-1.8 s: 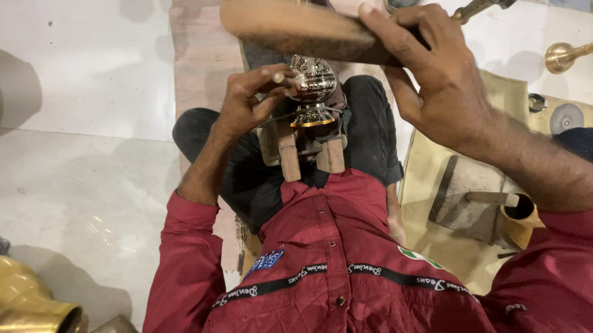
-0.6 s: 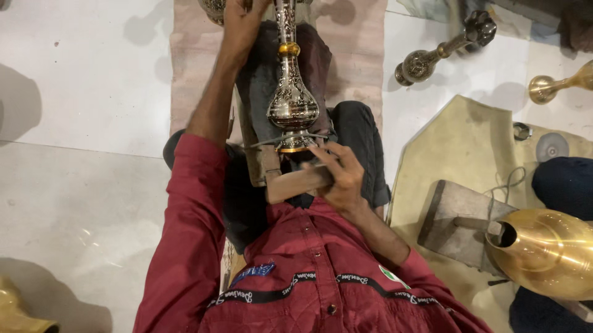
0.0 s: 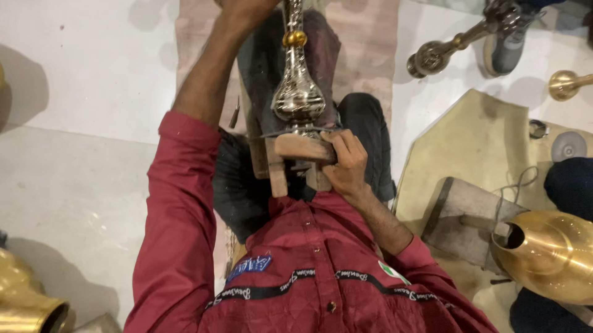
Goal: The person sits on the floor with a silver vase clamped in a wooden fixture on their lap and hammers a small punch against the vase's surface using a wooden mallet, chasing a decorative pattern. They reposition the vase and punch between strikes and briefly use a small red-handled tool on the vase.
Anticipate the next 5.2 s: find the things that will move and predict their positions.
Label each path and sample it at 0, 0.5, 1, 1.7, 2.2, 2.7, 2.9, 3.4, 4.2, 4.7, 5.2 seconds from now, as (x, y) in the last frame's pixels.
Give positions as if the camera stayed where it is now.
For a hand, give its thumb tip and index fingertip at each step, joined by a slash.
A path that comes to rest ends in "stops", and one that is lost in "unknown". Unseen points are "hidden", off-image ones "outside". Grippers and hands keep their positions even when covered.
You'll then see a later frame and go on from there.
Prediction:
wooden mallet: (306, 149) (387, 132) (374, 92) (392, 76) (398, 74) (378, 77) (379, 78) (372, 80) (424, 84) (432, 77) (419, 77)
small chasing punch: hidden (279, 45) (315, 76) (328, 82) stops
right hand: (327, 152)/(325, 134) (375, 136)/(377, 128) (365, 136)/(382, 103) (391, 123)/(406, 86) (401, 114)/(424, 73) (403, 119)/(414, 82) (405, 118)/(419, 80) (402, 123)/(414, 81) (412, 121)/(425, 85) stops

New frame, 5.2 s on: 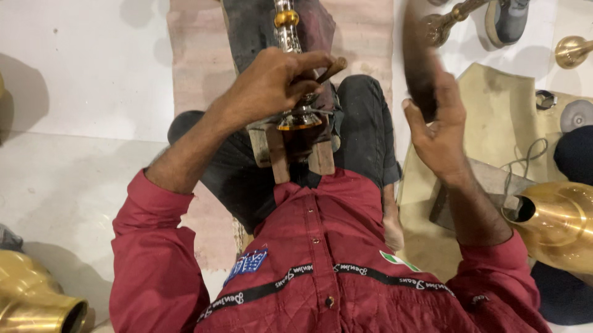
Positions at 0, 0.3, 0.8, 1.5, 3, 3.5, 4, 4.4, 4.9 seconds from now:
wooden mallet: (419, 57) (372, 65) (372, 60) (370, 56) (378, 36) (388, 39) (403, 39) (349, 45) (345, 46)
small chasing punch: (327, 73) (325, 76) (324, 74) (322, 75) (320, 74) (317, 72) (314, 73) (311, 73) (309, 73)
left hand: (320, 88)/(335, 58) (318, 88)/(334, 58) (319, 90)/(337, 61) (319, 89)/(335, 60) (315, 89)/(327, 66) (310, 86)/(322, 65) (307, 85)/(319, 64) (304, 86)/(316, 67) (303, 84)/(314, 68)
right hand: (412, 103)/(424, 61) (411, 103)/(415, 62) (410, 101)/(420, 56) (415, 96)/(420, 53) (422, 84)/(415, 43) (418, 79)/(410, 36) (412, 75)/(409, 29) (416, 75)/(402, 34) (416, 72)/(393, 34)

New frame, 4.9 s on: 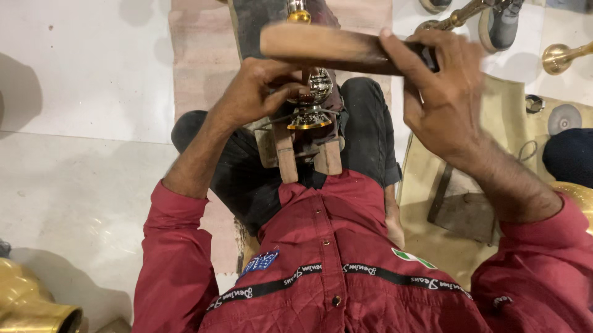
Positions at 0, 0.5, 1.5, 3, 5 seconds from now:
wooden mallet: (343, 50) (336, 43) (328, 35) (320, 28) (301, 212)
right hand: (411, 77)/(389, 39) (406, 70)/(385, 32) (403, 71)/(376, 38) (393, 69)/(367, 38) (302, 183)/(310, 175)

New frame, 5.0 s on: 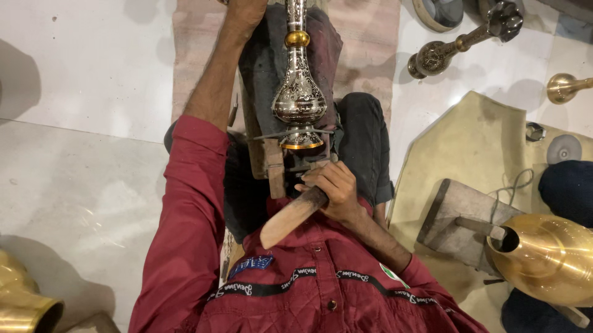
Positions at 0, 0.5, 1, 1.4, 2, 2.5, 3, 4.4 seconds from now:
wooden mallet: (295, 216) (297, 196) (384, 108) (362, 93) (361, 88) (392, 60) (375, 61) (384, 63)
small chasing punch: hidden hidden hidden (297, 65) (319, 80) (319, 78) (319, 85) (320, 80)
right hand: (298, 188)/(307, 180) (307, 186)/(309, 173) (365, 147)/(379, 132) (370, 136)/(386, 102) (384, 128)/(390, 91) (407, 104)/(415, 64) (416, 99)/(412, 61) (433, 96)/(430, 59)

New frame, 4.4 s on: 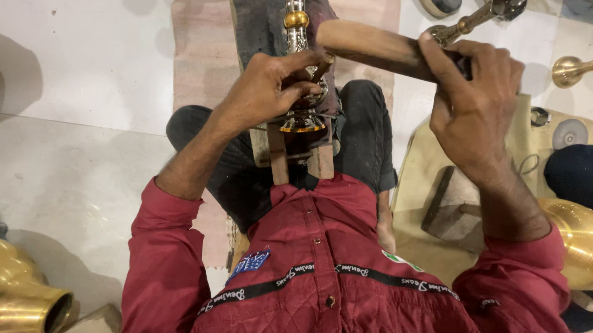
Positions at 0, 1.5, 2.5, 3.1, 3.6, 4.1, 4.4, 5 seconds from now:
small chasing punch: (321, 71) (272, 109) (290, 134) (298, 146) (303, 165) (306, 154) (297, 137) (298, 144)
engraved silver vase: (298, 50) (301, 62) (448, 61) (455, 88) stops
engraved silver vase: hidden hidden hidden hidden hidden hidden outside (359, 72)
left hand: (314, 88)/(327, 58) (301, 115)/(282, 107) (304, 115)/(286, 127) (309, 130)/(291, 141) (313, 147)/(294, 160) (316, 139)/(297, 149) (302, 138)/(299, 128) (299, 128)/(299, 125)
right hand: (436, 84)/(432, 45) (354, 101)/(355, 86) (423, 53)/(455, 39) (457, 73)/(486, 76) unknown

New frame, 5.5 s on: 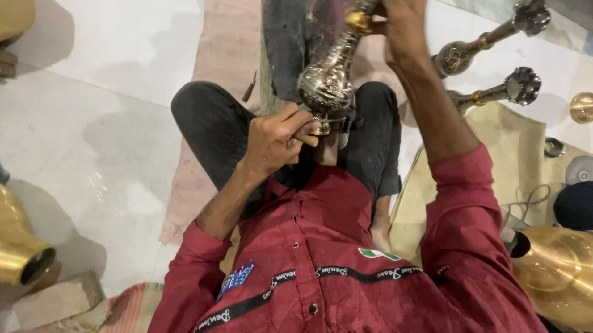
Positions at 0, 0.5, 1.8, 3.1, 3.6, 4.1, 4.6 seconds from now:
wooden mallet: hidden hidden (399, 99) (415, 87) (424, 84) (434, 85) (423, 89)
small chasing punch: (305, 139) (276, 125) (298, 71) (332, 79) (332, 77) (334, 80) (335, 83)
engraved silver vase: (338, 63) (314, 62) (309, 45) stops
left hand: (316, 126)/(309, 122) (294, 117)/(286, 111) (305, 96)/(305, 67) (323, 93)/(337, 69) (323, 91)/(340, 64) (324, 92)/(341, 70) (326, 94)/(344, 71)
right hand: outside outside/(305, 1) (382, 125)/(384, 118) (409, 129)/(432, 93) (418, 121)/(428, 81) (418, 122)/(440, 83) (422, 125)/(432, 85)

